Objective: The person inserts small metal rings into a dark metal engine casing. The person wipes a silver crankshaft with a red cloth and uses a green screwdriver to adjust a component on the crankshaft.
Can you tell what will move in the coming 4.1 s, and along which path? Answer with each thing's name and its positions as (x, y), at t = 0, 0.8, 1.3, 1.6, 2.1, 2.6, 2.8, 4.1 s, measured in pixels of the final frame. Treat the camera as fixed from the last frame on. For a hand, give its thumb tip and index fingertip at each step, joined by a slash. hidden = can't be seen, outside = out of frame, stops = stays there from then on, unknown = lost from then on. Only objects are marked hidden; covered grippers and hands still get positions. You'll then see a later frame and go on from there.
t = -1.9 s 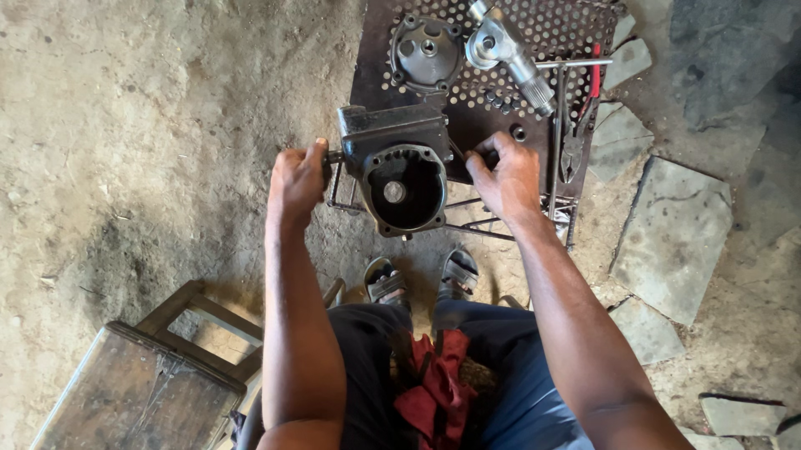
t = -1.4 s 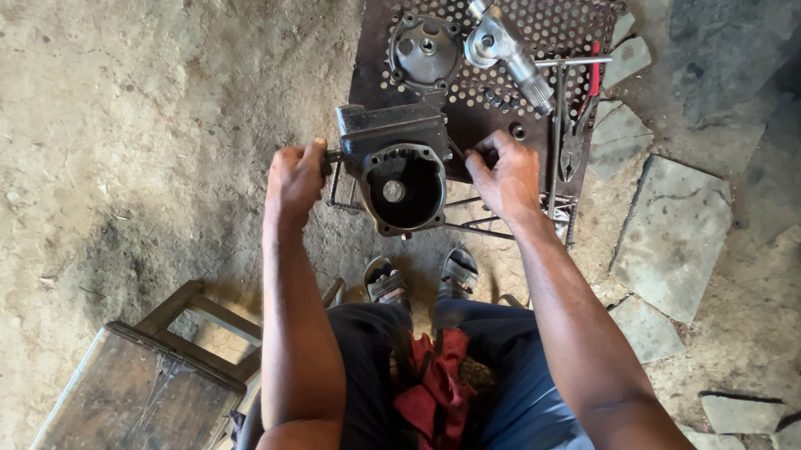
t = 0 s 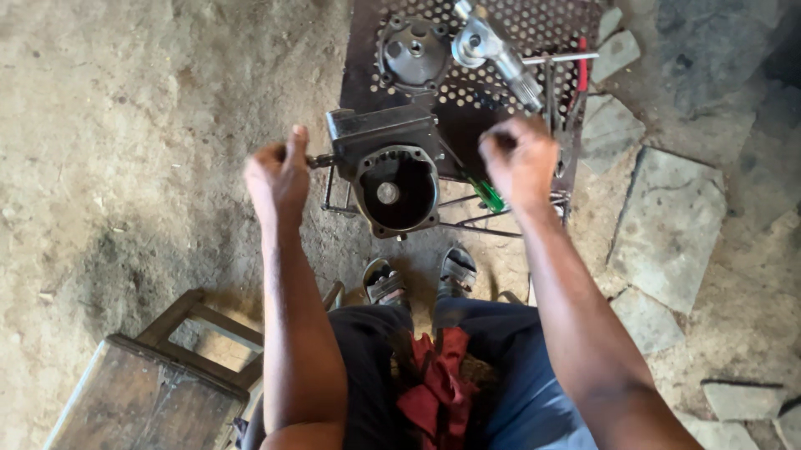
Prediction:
silver crankshaft: (491, 49) (495, 46) (431, 151) (362, 163) (336, 232) (352, 262) (354, 251) (373, 257)
red cloth: (437, 385) (437, 385) (437, 385) (437, 385) (451, 363) (449, 429) (423, 425) outside
left hand: (294, 134)/(303, 171) (263, 116)/(266, 138) (414, 148)/(457, 131) (297, 128)/(391, 122) (268, 223)/(355, 197) (280, 245)/(371, 222) (282, 237)/(369, 215) (331, 249)/(393, 230)
right hand: (487, 133)/(490, 129) (497, 78)/(520, 55) (424, 189)/(425, 171) (434, 237)/(427, 212) (470, 306)/(462, 301) (457, 373)/(431, 333) (441, 382)/(427, 363) (380, 367)/(405, 341)

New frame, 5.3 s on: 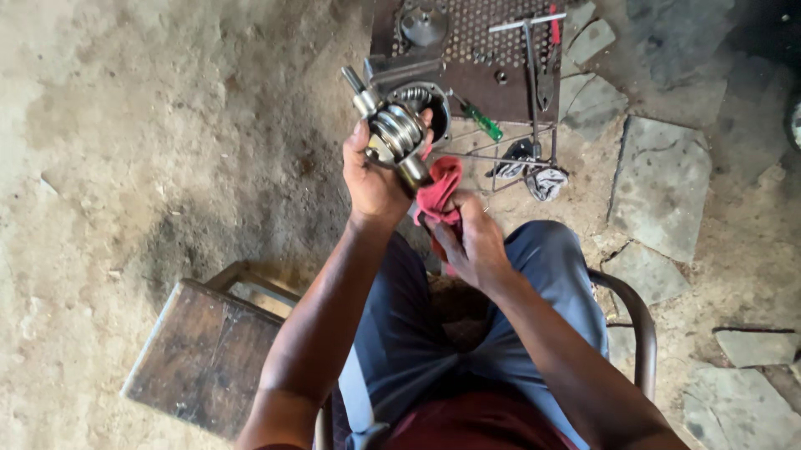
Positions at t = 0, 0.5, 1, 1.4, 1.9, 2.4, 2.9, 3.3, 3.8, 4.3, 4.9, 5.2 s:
silver crankshaft: (394, 138) (407, 137) (436, 148) (415, 147) (411, 149) (410, 138) (387, 136) (392, 134) (397, 143) (397, 124) (439, 188) (429, 173)
red cloth: (438, 198) (438, 196) (456, 221) (443, 196) (433, 225) (438, 211) (485, 187) (421, 181) (430, 216) (407, 166) (487, 201) (466, 163)
left hand: (356, 124)/(408, 108) (368, 130)/(426, 111) (407, 133)/(444, 127) (402, 143)/(426, 127) (390, 149)/(415, 111) (409, 134)/(415, 117) (360, 119)/(392, 106) (377, 131)/(393, 113) (374, 134)/(401, 112) (367, 129)/(415, 115) (415, 154)/(440, 113) (458, 167)/(420, 113)
right hand: (427, 218)/(445, 199) (429, 201)/(449, 178) (433, 221)/(445, 187) (431, 221)/(457, 183) (430, 208)/(421, 200) (437, 207)/(436, 202) (498, 200)/(497, 183) (423, 196)/(439, 186) (423, 220)/(440, 215) (408, 181)/(435, 135) (462, 155)/(448, 139) (449, 141)/(447, 142)

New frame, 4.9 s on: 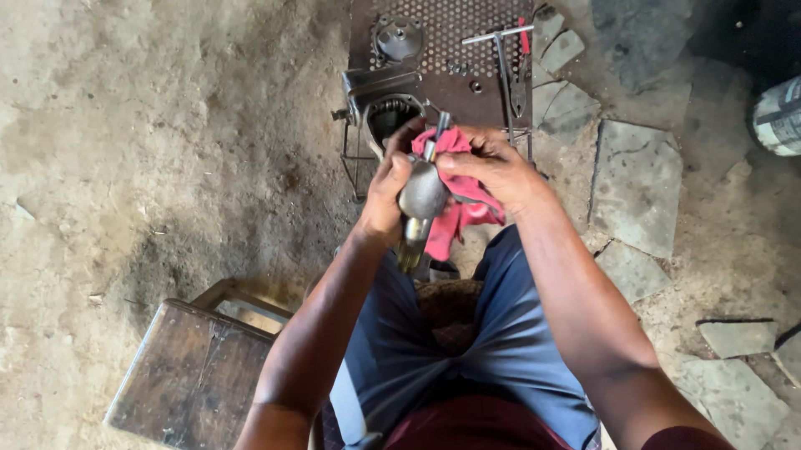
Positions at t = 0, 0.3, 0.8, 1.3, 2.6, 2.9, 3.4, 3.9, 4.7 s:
silver crankshaft: (423, 193) (413, 180) (425, 198) (417, 185) (428, 191) (425, 192) (420, 180) (423, 184) (424, 185)
red cloth: (461, 194) (443, 166) (461, 195) (478, 177) (470, 185) (462, 207) (461, 200) (478, 181) (482, 207)
left hand: (398, 161)/(421, 121) (440, 172)/(401, 122) (391, 158)/(439, 126) (387, 156)/(415, 116) (420, 192)/(419, 158) (432, 198)/(421, 156) (449, 199)/(425, 155) (445, 202)/(432, 164) (449, 207)/(435, 166)
right hand: (443, 161)/(429, 146) (430, 148)/(429, 149) (452, 182)/(442, 156) (473, 157)/(468, 154) (462, 167)/(461, 154) (455, 185)/(459, 168) (453, 172)/(464, 159) (469, 170)/(468, 161) (473, 174)/(475, 164)

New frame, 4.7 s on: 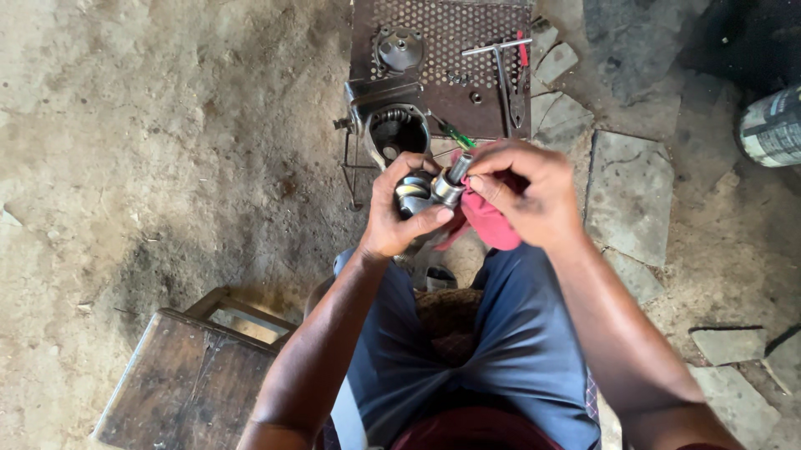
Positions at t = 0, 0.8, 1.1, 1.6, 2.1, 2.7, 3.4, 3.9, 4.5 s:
silver crankshaft: (425, 194) (431, 195) (438, 201) (444, 220) (423, 189) (438, 200) (437, 201) (440, 197) (445, 207)
red cloth: (484, 215) (489, 207) (492, 220) (471, 227) (504, 194) (482, 201) (478, 198) (481, 190) (490, 217)
left hand: (451, 215)/(436, 174) (456, 212)/(440, 177) (461, 216)/(439, 175) (463, 226)/(457, 182) (451, 191)/(418, 157) (464, 219)/(446, 181) (459, 219)/(455, 165) (464, 218)/(454, 174) (467, 217)/(451, 174)
right hand: (475, 182)/(477, 173) (480, 187)/(496, 182) (481, 193)/(506, 202) (481, 184)/(499, 195) (539, 184)/(539, 160) (483, 192)/(478, 176) (474, 187)/(480, 159) (498, 181)/(495, 166) (484, 190)/(476, 170)

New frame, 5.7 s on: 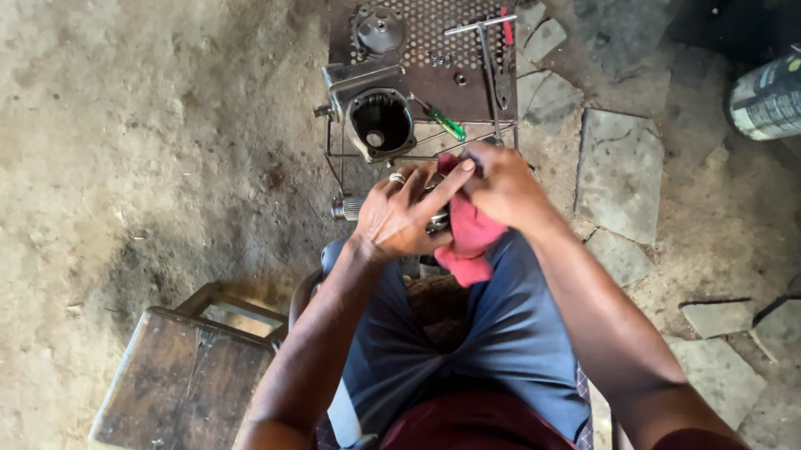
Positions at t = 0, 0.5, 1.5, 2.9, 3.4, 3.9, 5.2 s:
silver crankshaft: (432, 215) (400, 162) (402, 166) (400, 168) (412, 172) (407, 166) (403, 192)
red cloth: (469, 231) (478, 162) (460, 155) (430, 244) (420, 261) (436, 246) (437, 198)
left hand: (448, 229)/(466, 159) (427, 171)/(392, 117) (393, 149)/(401, 123) (411, 165)/(404, 135) (414, 157)/(427, 127) (397, 153)/(415, 129) (392, 151)/(415, 145)
right hand: (467, 171)/(469, 159) (505, 148)/(498, 141) (478, 124)/(470, 127) (417, 207)/(409, 201) (406, 223)/(401, 217) (426, 202)/(417, 209) (426, 211)/(431, 158)

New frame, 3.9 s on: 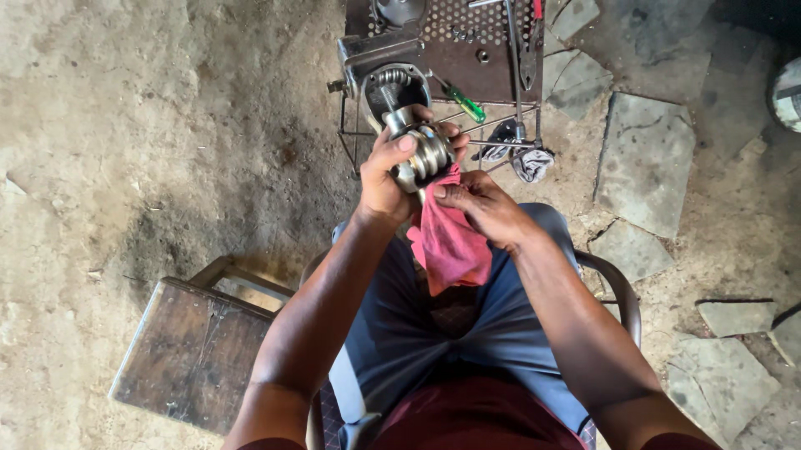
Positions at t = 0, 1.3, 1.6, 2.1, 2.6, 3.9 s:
silver crankshaft: (419, 155) (414, 181) (423, 185) (420, 178) (397, 137) (420, 186)
red cloth: (448, 238) (450, 189) (462, 183) (476, 177) (426, 172) (463, 204)
left hand: (408, 142)/(428, 114) (403, 138)/(428, 131) (418, 145)/(440, 134) (408, 144)/(426, 130) (432, 170)/(422, 144) (407, 156)/(427, 133)
right hand: (439, 192)/(429, 199) (438, 202)/(445, 146) (458, 188)/(459, 157) (473, 187)/(474, 161) (422, 211)/(421, 173) (463, 184)/(452, 163)

